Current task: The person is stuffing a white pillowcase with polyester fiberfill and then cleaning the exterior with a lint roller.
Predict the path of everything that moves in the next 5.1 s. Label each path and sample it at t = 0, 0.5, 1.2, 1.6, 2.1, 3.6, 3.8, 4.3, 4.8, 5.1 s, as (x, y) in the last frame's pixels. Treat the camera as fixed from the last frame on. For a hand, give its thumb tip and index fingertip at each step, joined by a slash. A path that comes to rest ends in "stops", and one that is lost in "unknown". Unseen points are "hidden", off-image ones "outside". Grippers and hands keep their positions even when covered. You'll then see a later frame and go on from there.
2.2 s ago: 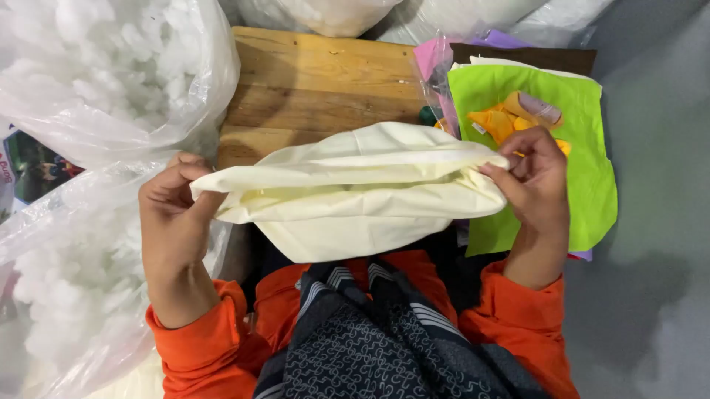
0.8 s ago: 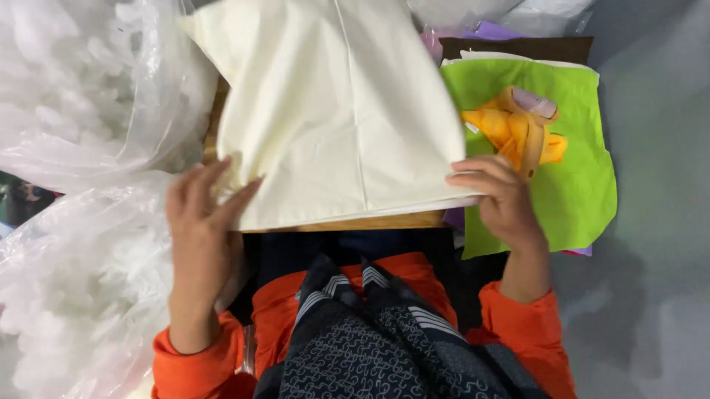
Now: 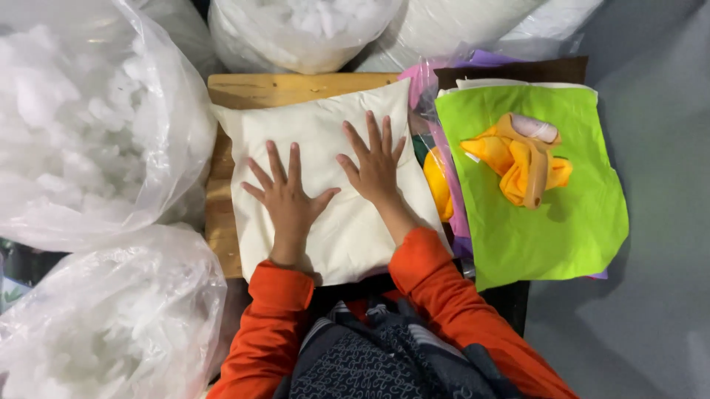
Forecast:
white pillowcase: (331, 183) (328, 175) (325, 174) (329, 178) (320, 180) (325, 172) (325, 174) (320, 192) (354, 121) (321, 183)
left hand: (333, 191)/(295, 143) (331, 185)/(276, 139) (304, 139)/(269, 115) (299, 138)/(256, 114) (284, 138)/(251, 115) (327, 147)/(312, 116) (312, 139)/(275, 107) (281, 152)/(236, 147) (360, 205)/(318, 175) (275, 212)/(234, 204)
right hand: (340, 155)/(343, 124) (305, 146)/(299, 116) (337, 128)/(338, 104) (378, 135)/(378, 106) (317, 113)/(318, 92) (328, 133)/(327, 105) (342, 121)/(345, 94) (360, 190)/(396, 136) (320, 215)/(347, 144) (286, 263)/(258, 235)

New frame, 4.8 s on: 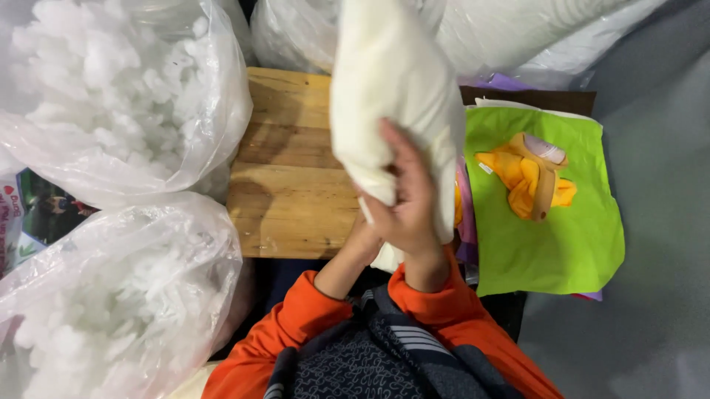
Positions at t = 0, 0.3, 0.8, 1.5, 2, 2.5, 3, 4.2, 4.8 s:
white pillowcase: (394, 111) (352, 168) (342, 179) (341, 184) (342, 181) (341, 184) (338, 177) (344, 187) (339, 232)
left hand: (384, 194)/(347, 163) (305, 190)/(268, 179) (336, 146)/(319, 118) (332, 144)/(311, 120) (324, 140)/(294, 118) (304, 141)/(297, 120) (300, 139)/(293, 119) (333, 252)/(354, 231) (315, 317)/(321, 312)
right hand: (361, 185)/(396, 121) (313, 236)/(291, 206) (353, 142)/(352, 117) (361, 134)/(369, 116) (379, 132)/(384, 119) (320, 146)/(322, 123) (373, 131)/(373, 110) (360, 269)/(359, 244) (403, 251)/(389, 241)

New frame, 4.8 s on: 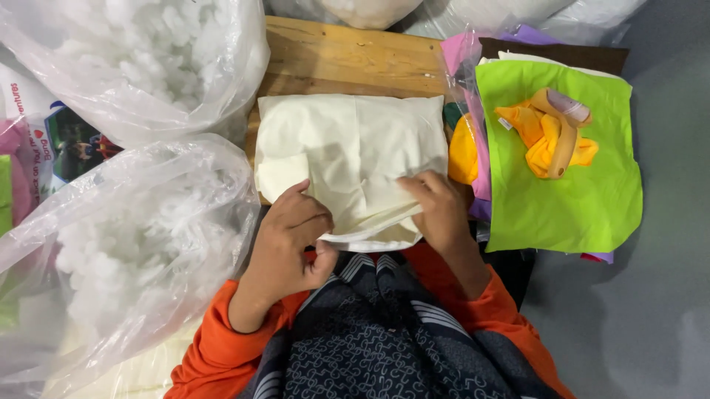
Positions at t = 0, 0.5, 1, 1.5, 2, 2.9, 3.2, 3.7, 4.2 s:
white pillowcase: (351, 166) (353, 174) (363, 177) (354, 181) (379, 160) (376, 154) (381, 150) (375, 148) (368, 150)
left hand: (326, 239)/(332, 236) (328, 215)/(328, 192) (295, 187)/(311, 173) (260, 135)/(288, 134) (293, 176)/(283, 169) (277, 142)/(298, 123) (275, 144)/(289, 131) (270, 148)/(278, 129) (247, 108)/(290, 125)
right hand: (413, 193)/(399, 182) (421, 199)/(406, 184) (453, 184)/(431, 166) (439, 205)/(435, 207) (486, 154)/(473, 123) (466, 136)/(529, 106) (513, 125)/(500, 120) (483, 115)/(471, 92) (487, 103)/(480, 112)

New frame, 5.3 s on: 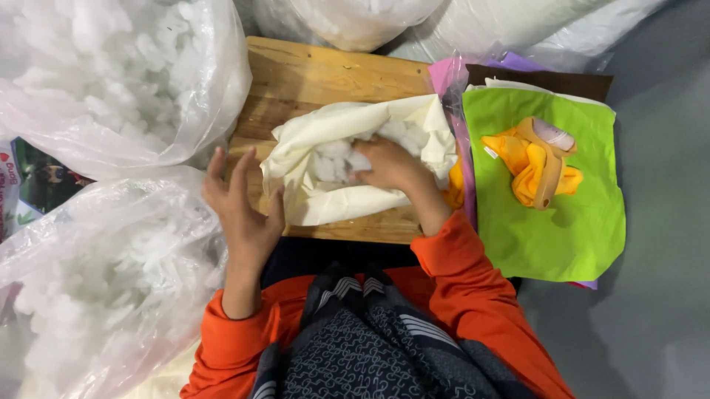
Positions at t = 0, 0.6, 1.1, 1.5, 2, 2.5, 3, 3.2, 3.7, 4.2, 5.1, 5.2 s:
white pillowcase: (355, 161) (368, 145) (349, 167) (354, 166) (358, 167) (363, 172) (358, 166) (354, 159) (359, 156) (346, 140) (347, 150) (347, 154)
left hand: (284, 189)/(254, 152) (323, 134)/(340, 115) (327, 164)/(322, 147) (362, 205)/(365, 162) (358, 187)/(364, 171) (348, 189)/(351, 182) (314, 170)/(317, 141) (365, 202)/(365, 157) (351, 200)/(343, 162) (336, 176)/(339, 149) (328, 222)/(323, 204) (320, 225)/(312, 206)
right hand: (355, 176)/(353, 149) (418, 141)/(413, 119) (395, 210)/(382, 190) (392, 183)/(377, 186) (374, 181)/(372, 157) (370, 197)/(366, 173) (372, 178)/(363, 164) (392, 181)/(380, 180) (372, 175)/(366, 152) (366, 188)/(355, 152) (371, 217)/(376, 202) (388, 218)/(390, 209)

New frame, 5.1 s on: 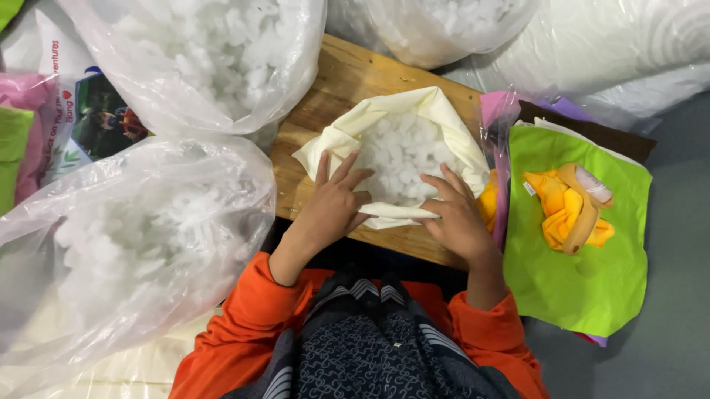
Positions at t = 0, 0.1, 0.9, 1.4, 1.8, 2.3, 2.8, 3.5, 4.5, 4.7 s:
white pillowcase: (397, 155) (395, 159) (358, 176) (388, 166) (388, 166) (388, 166) (388, 166) (394, 161) (412, 162) (414, 163)
handful of white fiberfill: hidden hidden hidden (219, 4) (209, 18) (360, 62) (407, 172) (394, 172) hidden hidden
left hand: (369, 219)/(367, 201) (359, 220)/(355, 201) (344, 268)/(350, 244) (225, 25)/outside (251, 72)/outside (365, 100)/outside (388, 182)/(400, 157) (376, 169)/(388, 155) (388, 166)/(396, 141) (386, 163)/(407, 132)
right hand: (411, 223)/(418, 210) (426, 228)/(430, 219) (176, 23)/outside (217, 65)/(216, 45) (227, 38)/(201, 29) (338, 73)/(373, 1) (419, 186)/(412, 160) (412, 181)/(405, 160) (456, 176)/(465, 170) (423, 188)/(429, 160)

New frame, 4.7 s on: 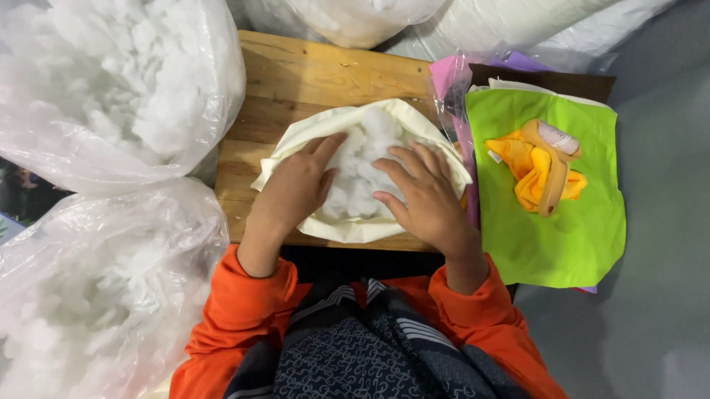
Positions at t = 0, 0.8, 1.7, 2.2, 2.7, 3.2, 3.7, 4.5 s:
left hand: (332, 175)/(347, 137) (339, 194)/(338, 160) (344, 200)/(352, 182) (259, 169)/(262, 158) (340, 199)/(350, 161) (349, 208)/(348, 194) (331, 210)/(321, 202) (291, 159)/(287, 163)
right hand: (376, 195)/(375, 164) (346, 202)/(345, 161) (405, 190)/(400, 176) (348, 197)/(354, 171) (337, 202)/(333, 189) (388, 200)/(389, 199) (459, 189)/(440, 185) (468, 150)/(438, 147)

